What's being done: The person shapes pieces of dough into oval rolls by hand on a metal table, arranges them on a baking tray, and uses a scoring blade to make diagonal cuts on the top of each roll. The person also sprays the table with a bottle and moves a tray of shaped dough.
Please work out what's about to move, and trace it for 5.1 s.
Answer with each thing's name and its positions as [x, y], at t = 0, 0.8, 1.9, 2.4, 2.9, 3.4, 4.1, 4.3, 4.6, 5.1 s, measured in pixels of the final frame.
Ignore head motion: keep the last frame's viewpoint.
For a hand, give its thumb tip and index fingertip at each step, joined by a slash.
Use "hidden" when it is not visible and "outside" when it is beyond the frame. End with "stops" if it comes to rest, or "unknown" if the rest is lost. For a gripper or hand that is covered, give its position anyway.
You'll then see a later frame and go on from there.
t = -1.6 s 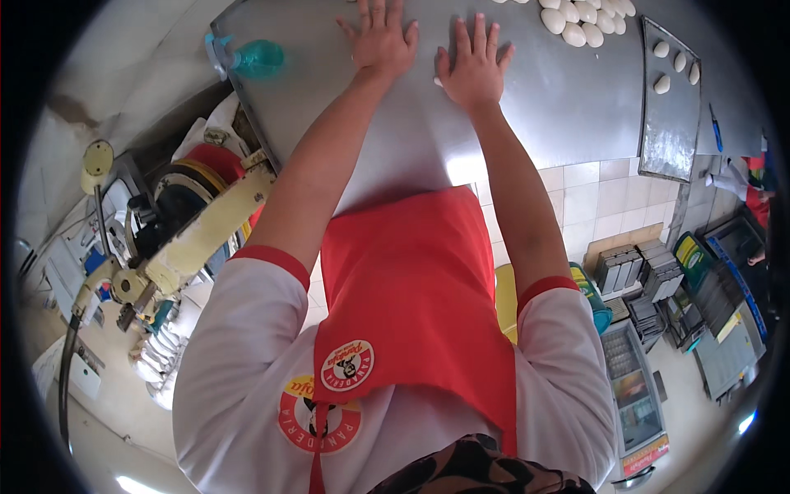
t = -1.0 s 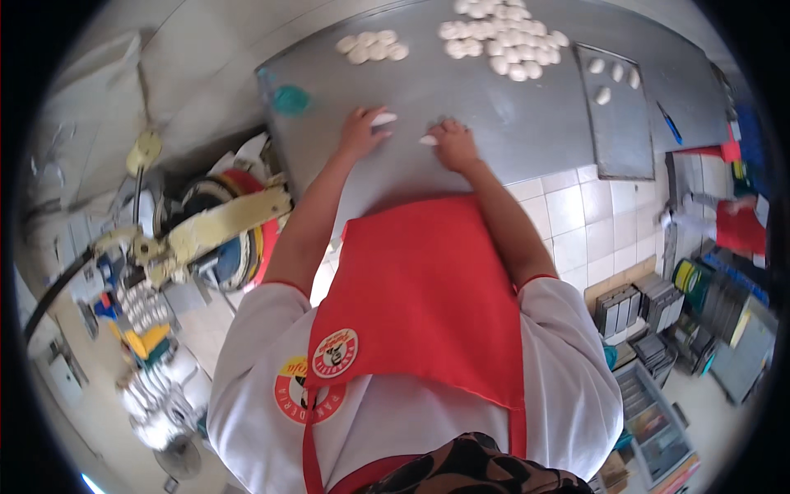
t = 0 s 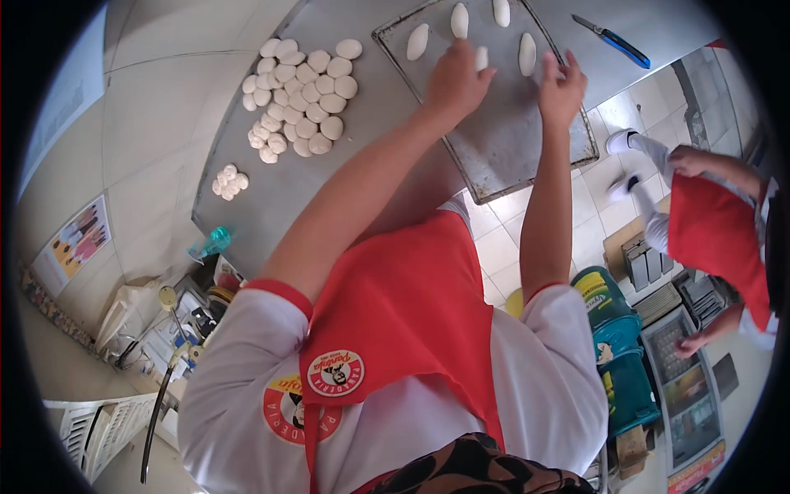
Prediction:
white dough piece: hidden hidden [273, 252] [278, 247] [291, 244] hidden hidden hidden hidden hidden
left hand: [493, 70]/[463, 50] [305, 192]/[300, 191] [279, 252]/[270, 248] [283, 247]/[274, 241] [284, 239]/[282, 235] [285, 225]/[283, 221] [279, 220]/[277, 216] [279, 209]/[278, 205] [293, 243]/[291, 238] [290, 240]/[288, 234]
right hand: [545, 57]/[567, 56] [478, 75]/[491, 61] [304, 241]/[299, 227] [325, 238]/[322, 228] [313, 231]/[312, 218] [309, 220]/[312, 209] [323, 227]/[327, 220] [296, 212]/[303, 206] [324, 239]/[327, 233] [310, 233]/[316, 225]

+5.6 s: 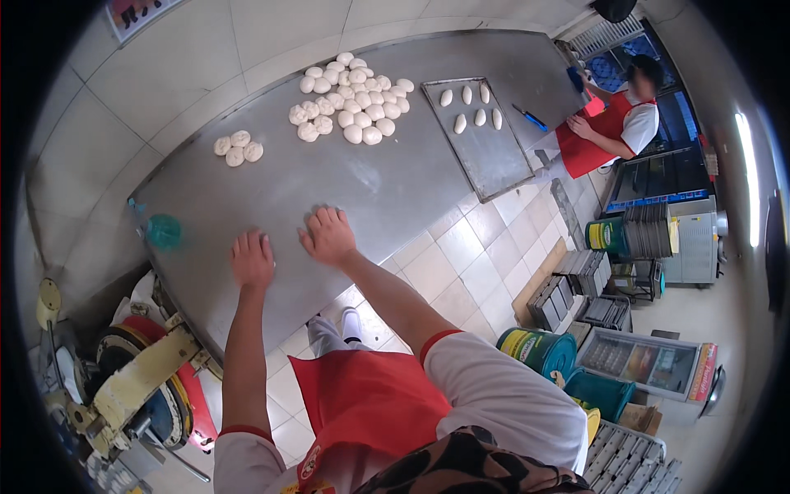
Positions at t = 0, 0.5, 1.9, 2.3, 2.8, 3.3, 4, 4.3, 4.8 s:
white dough piece: hidden hidden hidden [263, 251] [305, 224] [481, 139] [475, 146] stops
white dough piece: hidden hidden hidden [318, 243] [459, 169] [492, 143] stops
left hand: [263, 240]/[258, 233] [263, 238]/[255, 228] [272, 235]/[260, 218] [260, 255]/[258, 242] [303, 240]/[285, 238] [474, 155]/[459, 148] [273, 179]/[259, 178] [245, 162]/[240, 152] [288, 254]/[296, 247]
right hand: [303, 232]/[312, 223] [304, 232]/[311, 216] [306, 240]/[309, 211] [325, 250]/[318, 236] [450, 176]/[460, 170] [492, 155]/[500, 158] [479, 162]/[484, 155] [465, 225]/[471, 213] [321, 246]/[326, 238]

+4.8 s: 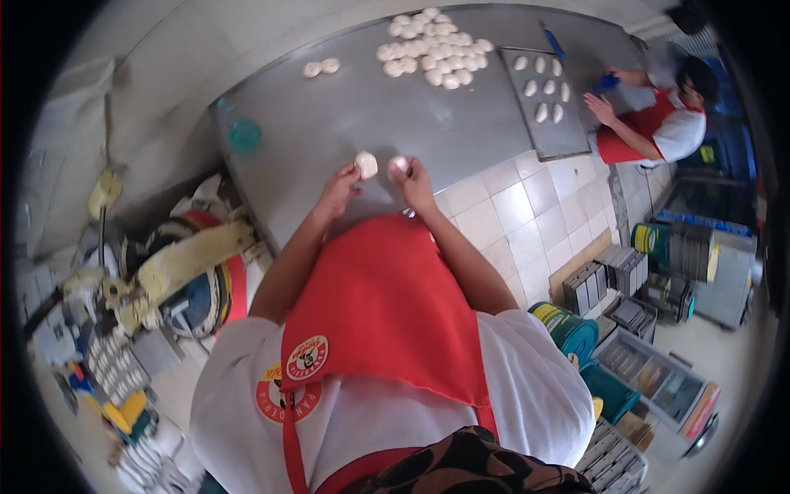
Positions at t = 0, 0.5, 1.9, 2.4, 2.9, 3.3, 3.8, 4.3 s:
white dough piece: [365, 164] [327, 168] [335, 152] hidden hidden hidden hidden hidden
left hand: [359, 167]/[366, 163] [333, 179]/[331, 165] [339, 155]/[339, 151] [345, 144]/[346, 140] [338, 168]/[341, 161] [340, 169]/[342, 161] [341, 159]/[342, 150] [348, 165]/[346, 146]
right hand: [391, 163]/[395, 159] [384, 178]/[386, 165] [398, 141]/[407, 134] [390, 145]/[396, 138] [387, 157]/[392, 151] [392, 167]/[398, 163] [387, 171]/[394, 165] [385, 170]/[391, 150]

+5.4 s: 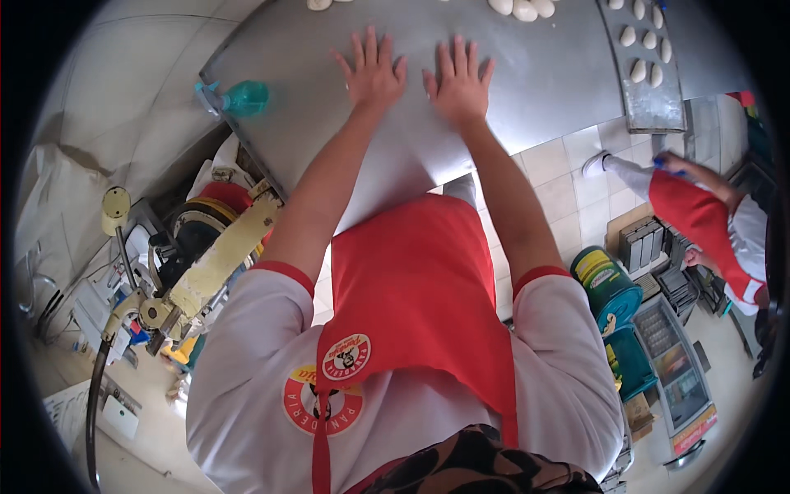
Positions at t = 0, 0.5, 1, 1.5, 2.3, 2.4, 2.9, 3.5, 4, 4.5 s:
white dough piece: hidden [386, 94] [454, 90] [648, 100] [645, 107] stops
white dough piece: hidden [453, 100] [654, 98] [672, 83] stops
white dough piece: [318, 4] [318, 4] [318, 4] [318, 4] [318, 4] [318, 4] [423, 33] [344, 138] hidden hidden
white dough piece: outside outside outside outside outside outside [435, 52] [425, 150] hidden hidden
left hand: [400, 62]/[385, 35] [387, 99]/[384, 77] [459, 91]/[443, 89] [644, 108]/[638, 90] [385, 26]/[370, 18] [336, 22]/[315, 14] [422, 38]/[429, 36] [355, 130]/[345, 119] [342, 110]/[331, 105] [351, 106]/[343, 103]
right hand: [432, 79]/[440, 51] [457, 109]/[451, 90] [646, 95]/[656, 99] [671, 93]/[675, 98] [650, 117]/[653, 113] [647, 128]/[649, 124] [523, 141]/[536, 115] [436, 140]/[432, 110] [461, 97]/[465, 85] [457, 101]/[461, 84]

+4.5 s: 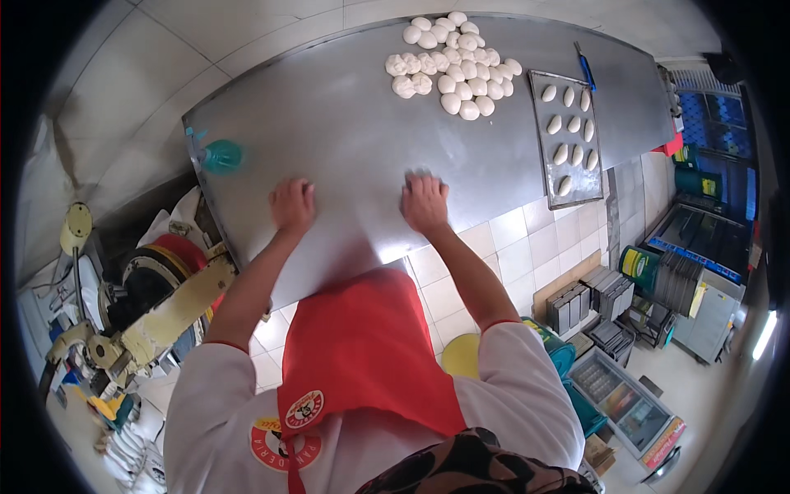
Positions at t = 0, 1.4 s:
right hand: [404, 193]/[409, 177] [387, 215]/[396, 207]

